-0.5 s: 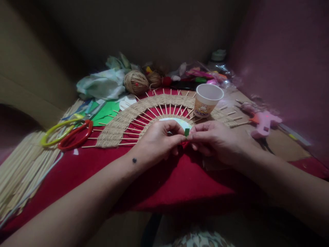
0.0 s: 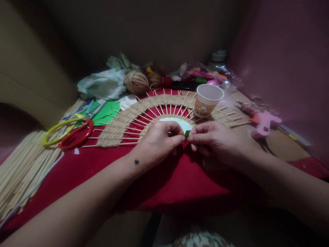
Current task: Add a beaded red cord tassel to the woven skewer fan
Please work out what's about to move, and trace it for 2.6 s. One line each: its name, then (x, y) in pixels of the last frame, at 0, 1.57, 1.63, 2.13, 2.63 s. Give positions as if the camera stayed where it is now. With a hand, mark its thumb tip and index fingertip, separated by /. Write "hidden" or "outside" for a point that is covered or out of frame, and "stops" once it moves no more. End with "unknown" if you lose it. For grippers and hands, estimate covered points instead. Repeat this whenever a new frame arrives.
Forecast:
left hand: (184, 139)/(185, 143) (186, 140)/(184, 140) (186, 139)/(184, 140) (190, 137)/(183, 138) (185, 135)/(179, 136)
right hand: (184, 140)/(194, 145) (190, 139)/(190, 142) (195, 138)/(193, 141) (257, 122)/(275, 117) unknown

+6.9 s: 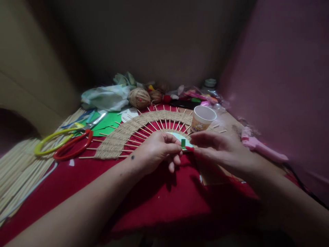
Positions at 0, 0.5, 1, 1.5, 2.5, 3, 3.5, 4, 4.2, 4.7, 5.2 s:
right hand: (194, 153)/(189, 140) (183, 151)/(184, 148) (189, 152)/(182, 152) (187, 151)/(183, 153) (188, 148)/(186, 148) (189, 149)/(187, 147) (191, 152)/(187, 153) (187, 149)/(189, 147) (187, 150)/(190, 147) (187, 149)/(188, 147) (190, 151)/(189, 150)

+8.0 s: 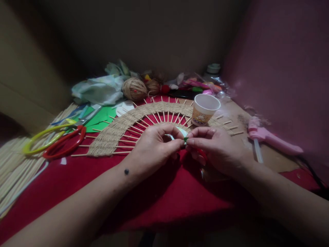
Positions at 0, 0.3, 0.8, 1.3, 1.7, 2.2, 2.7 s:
right hand: (186, 142)/(188, 142) (185, 143)/(188, 141) (188, 143)/(187, 146) (189, 145)/(188, 148) (188, 143)/(190, 147) stops

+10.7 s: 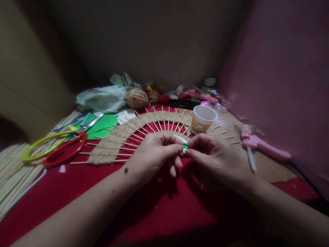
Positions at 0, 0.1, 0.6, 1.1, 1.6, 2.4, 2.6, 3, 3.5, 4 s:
red yarn tassel with green wrap: (186, 147) (186, 147) (188, 148) (188, 149) (190, 151) (193, 150) (192, 150) (191, 150) (186, 157) (186, 155)
right hand: (186, 150)/(187, 151) (189, 150)/(187, 151) (191, 150)/(189, 152) (191, 152)/(192, 154) (190, 152)/(193, 154) (191, 141)/(191, 147) (189, 141)/(189, 149) (187, 133)/(193, 141) (181, 153)/(185, 157) (183, 151)/(188, 160)

